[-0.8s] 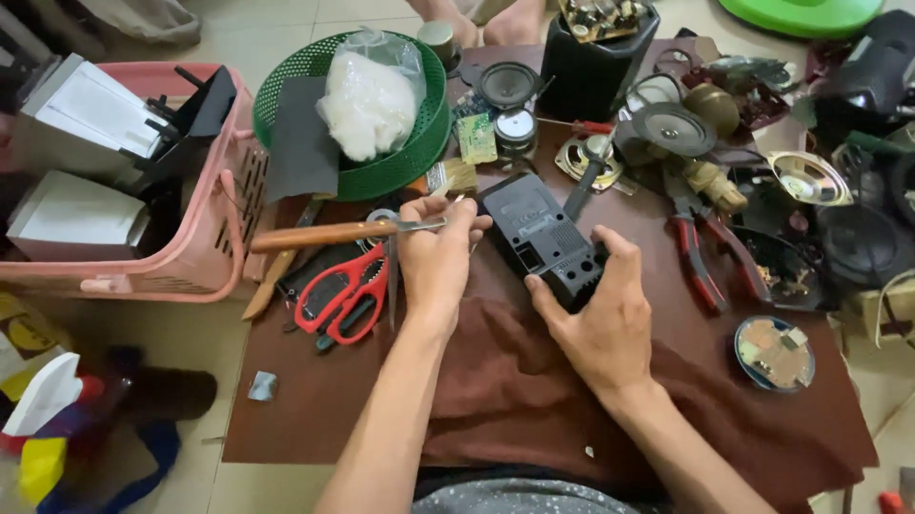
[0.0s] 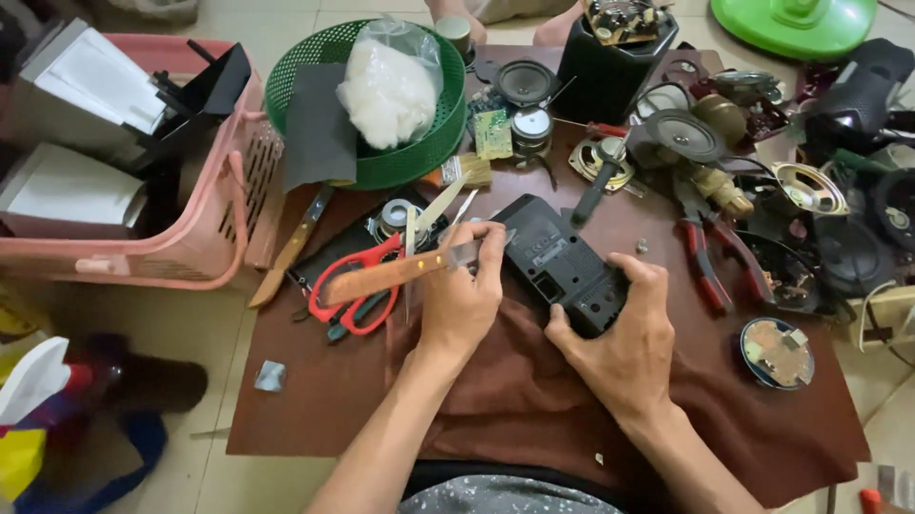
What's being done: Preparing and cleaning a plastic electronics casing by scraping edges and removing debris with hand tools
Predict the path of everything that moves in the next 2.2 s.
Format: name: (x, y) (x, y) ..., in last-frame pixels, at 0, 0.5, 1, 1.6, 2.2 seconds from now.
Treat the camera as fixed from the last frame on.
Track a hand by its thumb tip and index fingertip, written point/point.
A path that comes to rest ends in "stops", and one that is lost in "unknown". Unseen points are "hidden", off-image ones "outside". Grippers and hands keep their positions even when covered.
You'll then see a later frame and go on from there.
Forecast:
wooden-handled carving knife: (407, 267) (430, 311) (432, 318) (429, 317) (419, 302)
left hand: (497, 231)/(501, 233) (508, 251)/(504, 253) (501, 252)/(502, 255) stops

